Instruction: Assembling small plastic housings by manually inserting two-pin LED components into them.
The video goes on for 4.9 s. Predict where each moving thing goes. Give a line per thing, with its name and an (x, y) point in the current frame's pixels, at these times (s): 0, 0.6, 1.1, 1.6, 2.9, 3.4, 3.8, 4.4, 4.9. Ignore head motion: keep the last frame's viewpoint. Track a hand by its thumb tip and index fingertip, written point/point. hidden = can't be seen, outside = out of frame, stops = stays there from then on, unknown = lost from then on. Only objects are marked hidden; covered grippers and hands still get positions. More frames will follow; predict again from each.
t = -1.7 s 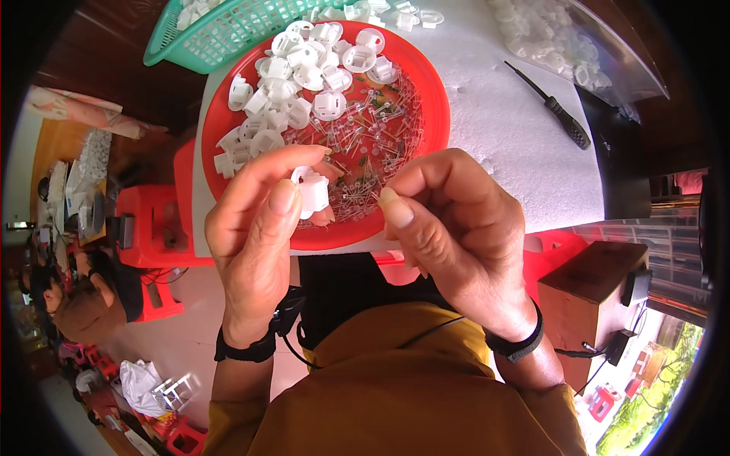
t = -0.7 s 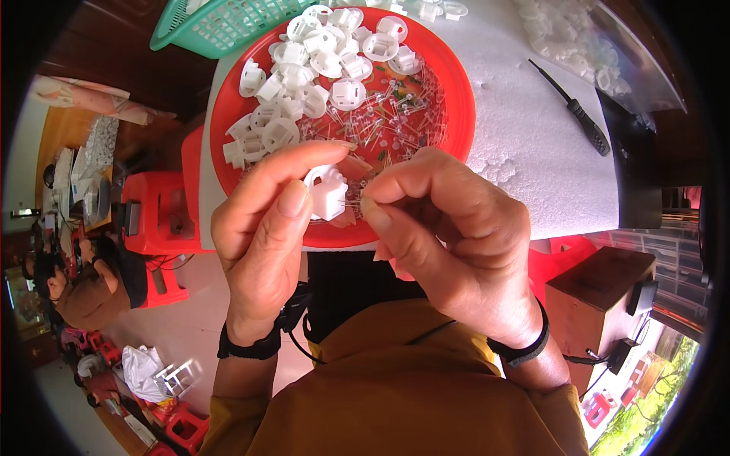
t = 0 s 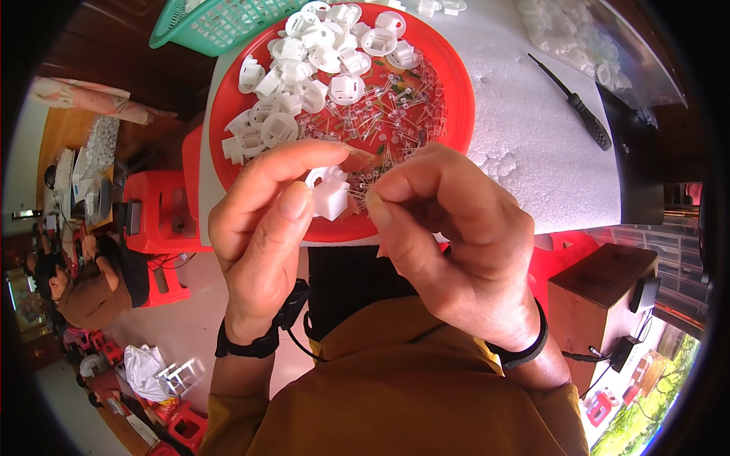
white plastic housing: (328, 193) (337, 185) (341, 191) (346, 192) (353, 209) (332, 188) (336, 181) (331, 185) (331, 184)
clear two-pin LED: (359, 194) (366, 201) (355, 218) (356, 217) hidden hidden hidden (361, 190) (361, 188)
left hand: (289, 191)/(323, 145) (303, 174)/(348, 137) (312, 178)/(354, 150) (318, 175)/(358, 156) (331, 199)/(358, 169) (306, 176)/(346, 150) (305, 177)/(340, 135) (286, 183)/(334, 135) (295, 183)/(342, 136)
right hand: (385, 207)/(386, 196) (391, 211)/(396, 204) (378, 226)/(380, 221) (377, 229)/(376, 221) (377, 248)/(378, 229) (390, 241)/(393, 232) (425, 189)/(425, 180) (388, 202)/(389, 197) (385, 201)/(391, 195)

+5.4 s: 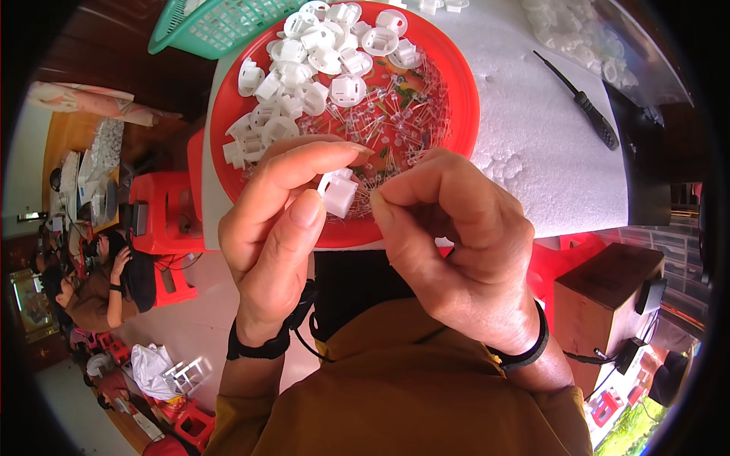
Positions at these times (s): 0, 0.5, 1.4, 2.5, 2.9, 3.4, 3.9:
white plastic housing: (338, 193) (330, 185) (349, 188) (343, 195) (337, 198) (337, 210) (339, 215)
clear two-pin LED: (365, 192) (358, 197) (368, 210) (361, 214) (351, 216) (347, 231) (344, 235)
left hand: (303, 202)/(336, 146) (299, 198)/(324, 135) (326, 195)/(333, 168) (309, 205)/(324, 176) (315, 198)/(320, 176) (305, 209)/(326, 197) (319, 208)/(326, 193)
right hand: (388, 208)/(394, 202) (369, 218)/(376, 199) (376, 224)/(382, 218) (370, 222)/(373, 219) (358, 225)/(372, 212) (350, 242)/(358, 226) (345, 245)/(353, 231)

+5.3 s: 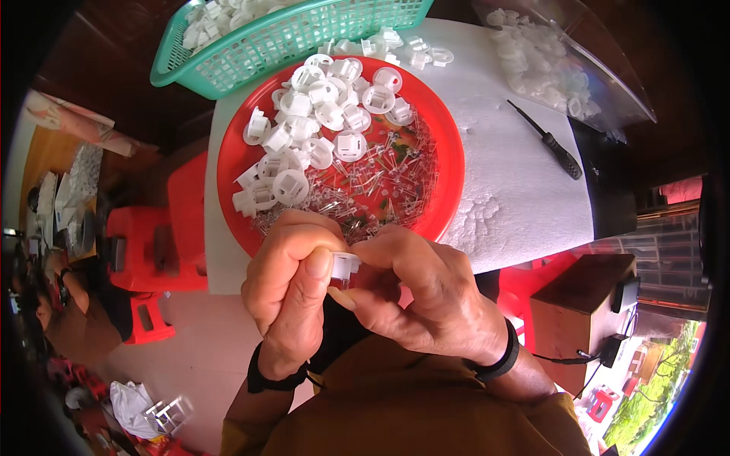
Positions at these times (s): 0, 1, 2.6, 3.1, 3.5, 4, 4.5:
white plastic housing: (343, 267) (431, 288) hidden hidden hidden hidden hidden
handful of white plastic housings: (405, 49) (405, 49) (405, 49) (405, 49) (405, 49) (405, 49) (383, 41)
left hand: (323, 253)/(339, 246) (376, 322)/(377, 237) unknown
right hand: (355, 297)/(357, 252) (439, 325)/(461, 284) (514, 222)/(518, 206) (517, 230)/(515, 214) (526, 250)/(524, 217) (423, 20)/(445, 13) (369, 45)/(396, 28)

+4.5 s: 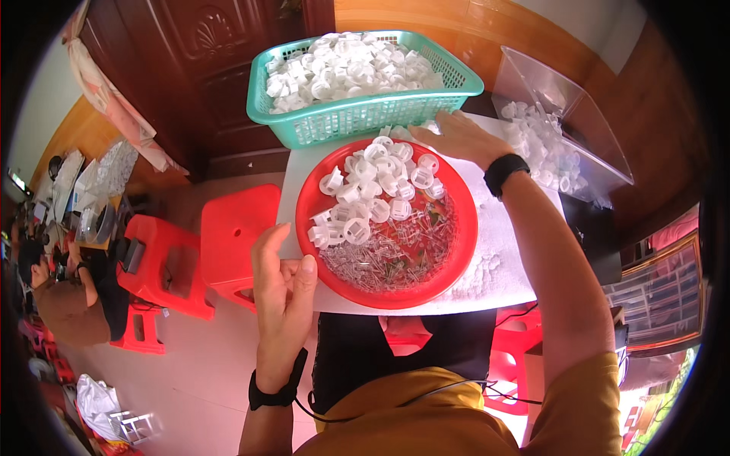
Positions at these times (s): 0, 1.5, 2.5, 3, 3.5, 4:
handful of white plastic housings: (424, 129) (425, 151) hidden hidden hidden hidden
left hand: (309, 261)/(290, 230) (295, 263)/(300, 227) (295, 263)/(297, 230) (293, 260)/(296, 231) (305, 263)/(298, 230) (380, 304)/(394, 277)
right hand: (415, 132)/(434, 117) (420, 140)/(424, 127) (445, 168)/(429, 146) (453, 142)/(449, 127) (432, 208)/(421, 167) (418, 266)/(435, 191)

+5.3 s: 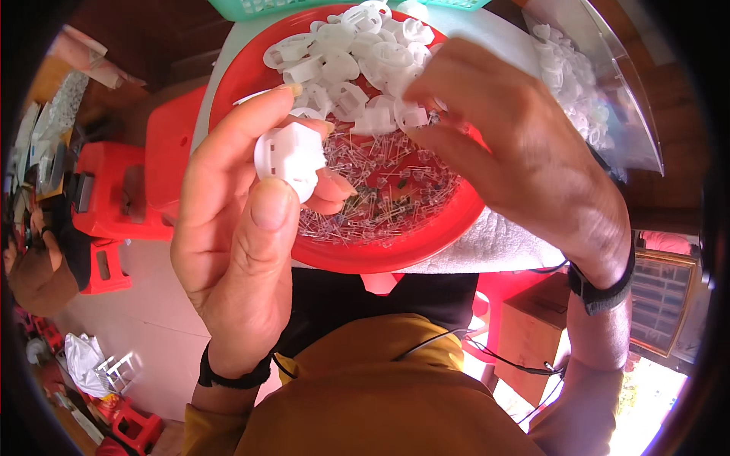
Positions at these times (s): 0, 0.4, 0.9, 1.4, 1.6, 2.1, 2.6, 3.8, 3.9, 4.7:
white plastic housing: (290, 161) (337, 148) (345, 173) (351, 185) (357, 189) (342, 203) (348, 206) (346, 195) (345, 196) (349, 191)
clear two-pin LED: hidden hidden hidden (443, 152) (430, 162) (405, 203) (396, 217) (393, 222) (393, 223) (388, 215)
left hand: (251, 188)/(279, 94) (286, 176)/(318, 86) (273, 170)/(331, 106) (294, 171)/(350, 126) (297, 169)/(362, 137) (262, 133)/(359, 169) (312, 120)/(377, 188) (316, 132)/(369, 153) (315, 133)/(368, 154) (322, 124)/(370, 156)
right hand: (440, 135)/(432, 106) (430, 193)/(413, 176) (420, 160)/(404, 147) (488, 135)/(464, 121) (478, 147)/(453, 145) (430, 213)/(441, 193) (419, 217)/(428, 201) (427, 233)/(426, 214) (428, 235)/(426, 218) (415, 223)/(420, 209)

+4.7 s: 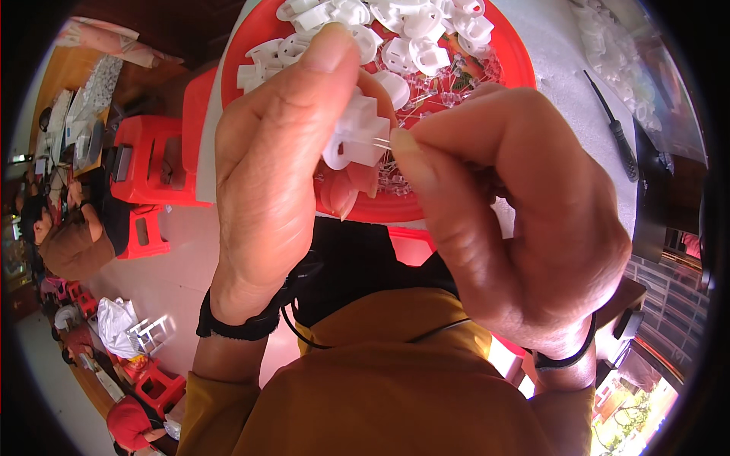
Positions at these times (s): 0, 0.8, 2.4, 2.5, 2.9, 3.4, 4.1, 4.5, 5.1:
white plastic housing: (356, 131) (405, 118) (632, 63) hidden hidden hidden hidden hidden hidden
clear two-pin LED: (383, 144) (412, 165) hidden hidden hidden hidden hidden hidden hidden
white plastic housing: hidden hidden (480, 13) (480, 13) (480, 13) (470, 20) (366, 154) (339, 76) (355, 135)
left hand: (307, 50)/(377, 92) (353, 133)/(361, 106) (381, 174)/(386, 107) (384, 175)/(390, 104) (396, 166)/(416, 115) (410, 177)/(428, 142) (415, 171)/(383, 79) (352, 103)/(332, 25) (341, 155)/(352, 68)
right hand: (417, 155)/(424, 139) (420, 183)/(449, 92) (649, 100)/(644, 69) unknown

